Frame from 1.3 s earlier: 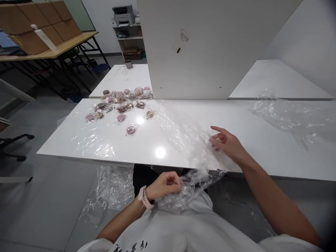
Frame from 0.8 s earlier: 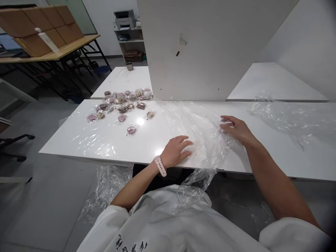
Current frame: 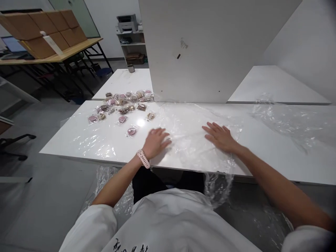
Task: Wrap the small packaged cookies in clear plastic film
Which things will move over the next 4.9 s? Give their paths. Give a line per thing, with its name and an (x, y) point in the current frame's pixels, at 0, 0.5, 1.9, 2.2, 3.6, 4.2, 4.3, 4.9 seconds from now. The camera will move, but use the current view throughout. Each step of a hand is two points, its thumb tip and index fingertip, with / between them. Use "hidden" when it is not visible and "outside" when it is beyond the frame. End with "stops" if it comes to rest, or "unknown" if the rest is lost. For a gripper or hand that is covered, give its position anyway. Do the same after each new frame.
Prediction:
clear plastic film sheet: (193, 137) (196, 136) (193, 139) (196, 138) (184, 128) stops
pink packaged cookie: (132, 131) hidden hidden hidden (177, 145) (173, 142) stops
golden packaged cookie: (151, 116) (151, 116) hidden (195, 141) (184, 145) (185, 141) (183, 141) (181, 139)
left hand: (169, 141)/(169, 135) (155, 128)/(148, 115) (192, 140)/(192, 135) (195, 156)/(197, 138) (174, 157)/(177, 143) (167, 139)/(169, 140) (167, 137)/(167, 140) (168, 145)/(171, 140)
right hand: (205, 136)/(201, 128) (201, 121)/(197, 118) (192, 158)/(188, 161) (268, 168)/(261, 163) (184, 155)/(178, 140) (192, 138)/(189, 141) (189, 136)/(190, 141) (186, 143)/(181, 138)

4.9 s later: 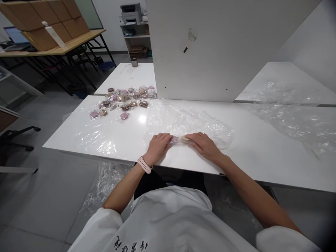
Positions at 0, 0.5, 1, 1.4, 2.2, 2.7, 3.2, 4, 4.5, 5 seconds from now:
clear plastic film sheet: (188, 126) (186, 125) (194, 127) (195, 128) (177, 122) (180, 129) (177, 132) (184, 133) (178, 128) (259, 95)
left hand: (170, 144)/(173, 139) (151, 135)/(148, 130) (170, 132)/(172, 126) (184, 148)/(184, 134) (177, 145)/(184, 135) (174, 134)/(175, 136) (175, 129)/(166, 115) (175, 131)/(179, 130) (172, 124)/(176, 119) (174, 122)/(179, 120)
right hand: (190, 142)/(184, 138) (187, 135)/(184, 130) (182, 142)/(177, 136) (211, 147)/(210, 144) (180, 147)/(176, 138) (188, 137)/(185, 134) (185, 134)/(183, 134) (188, 131)/(184, 130) (181, 137)/(175, 129) (256, 95)/(264, 92)

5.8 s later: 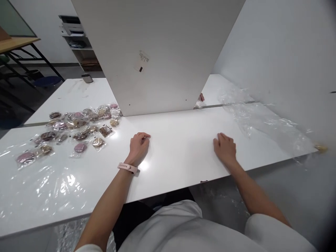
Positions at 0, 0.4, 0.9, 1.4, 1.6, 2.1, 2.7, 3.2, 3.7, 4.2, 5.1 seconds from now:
clear plastic film sheet: (273, 131) (231, 139) (164, 153) (162, 149) (157, 142) (186, 163) (169, 162) (164, 157) (169, 155) (169, 155) (172, 157)
square brown packaged cookie: (106, 131) (106, 131) (106, 131) (106, 131) (106, 131) (106, 131) (106, 131) (106, 131) (106, 130) (107, 130) (180, 167)
left hand: (146, 141)/(150, 138) (147, 142)/(150, 139) (142, 132)/(145, 133) (143, 131)/(137, 119) (137, 127)/(127, 100) (206, 220)/(216, 209) (164, 164)/(163, 149) (124, 135)/(114, 125) (117, 134)/(116, 127) (105, 133)/(109, 128) (164, 212)/(166, 186)

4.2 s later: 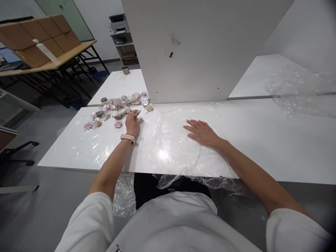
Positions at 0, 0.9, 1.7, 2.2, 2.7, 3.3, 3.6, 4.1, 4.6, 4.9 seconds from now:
clear plastic film sheet: (189, 143) (191, 145) (195, 144) (195, 138) (196, 140) (193, 135) (191, 137) (191, 131) (199, 133) (204, 130)
square brown packaged cookie: (136, 113) (198, 156) (198, 156) (198, 156) (197, 153) (195, 147) (193, 148) (194, 137) (190, 135) hidden
golden packaged cookie: (129, 123) (129, 123) (129, 123) (129, 123) (186, 148) (183, 145) (185, 147) (184, 133) (183, 133) hidden
left hand: (135, 116)/(138, 111) (177, 190)/(181, 168) (161, 172)/(174, 160) (174, 145)/(173, 151) (180, 162)/(188, 152) (180, 143)/(176, 141) (178, 155)/(185, 148) (177, 133)/(178, 132) (181, 131)/(179, 124) (190, 144)/(196, 135)
right hand: (189, 135)/(183, 128) (205, 153)/(201, 143) (226, 171)/(224, 171) (227, 156)/(226, 160) (207, 168)/(202, 154) (204, 146)/(204, 145) (199, 158)/(195, 147) (198, 131)/(197, 126) (191, 143)/(186, 134) (197, 149)/(192, 142)

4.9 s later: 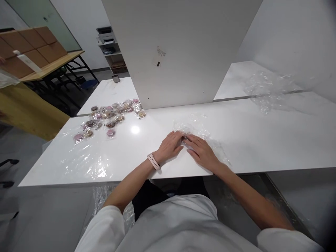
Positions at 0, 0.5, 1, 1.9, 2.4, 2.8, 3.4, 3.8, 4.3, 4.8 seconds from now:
clear plastic film sheet: (195, 132) (186, 131) (182, 133) (186, 124) (191, 122) (224, 87) (217, 98) hidden hidden hidden
clear plastic film sheet: hidden hidden hidden (261, 90) (261, 90) (261, 90) (261, 90) (212, 138) (185, 146) (180, 151)
left hand: (183, 146)/(188, 137) (183, 145)/(186, 143) (181, 140)/(180, 132) (169, 125)/(169, 125) (168, 128)/(171, 126) (168, 127)/(170, 125) (168, 127)/(171, 125) (184, 135)/(181, 130) (155, 148)/(155, 142) (169, 140)/(169, 139)
right hand: (191, 150)/(185, 144) (190, 149)/(184, 136) (187, 139)/(182, 135) (193, 120)/(193, 122) (198, 127)/(195, 122) (220, 93)/(224, 86) (247, 122)/(243, 122) (224, 155)/(221, 148) (217, 155)/(214, 153) (189, 139)/(187, 132)

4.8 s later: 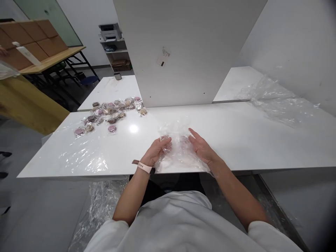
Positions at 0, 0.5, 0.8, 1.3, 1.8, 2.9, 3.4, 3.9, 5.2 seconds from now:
clear plastic film sheet: (180, 147) (177, 148) (191, 143) (187, 148) (186, 144) (186, 135) (186, 135) (186, 135) (182, 134)
dark brown packaged cookie: (112, 121) (112, 121) (112, 121) (112, 121) (112, 121) (119, 119) (125, 131) (167, 125) (190, 151)
left hand: (170, 136)/(170, 135) (157, 137)/(166, 133) (146, 137)/(156, 131) (140, 151)/(133, 143) (179, 135)/(179, 126) (123, 122)/(113, 116) (127, 132)/(125, 126) (171, 127)/(165, 124) (157, 147)/(155, 152)
right hand: (189, 136)/(187, 129) (190, 145)/(198, 127) (208, 136)/(208, 137) (242, 132)/(247, 130) (191, 165)/(187, 161) (208, 128)/(202, 126) (208, 130)/(202, 126) (195, 160)/(188, 151) (203, 142)/(203, 144)

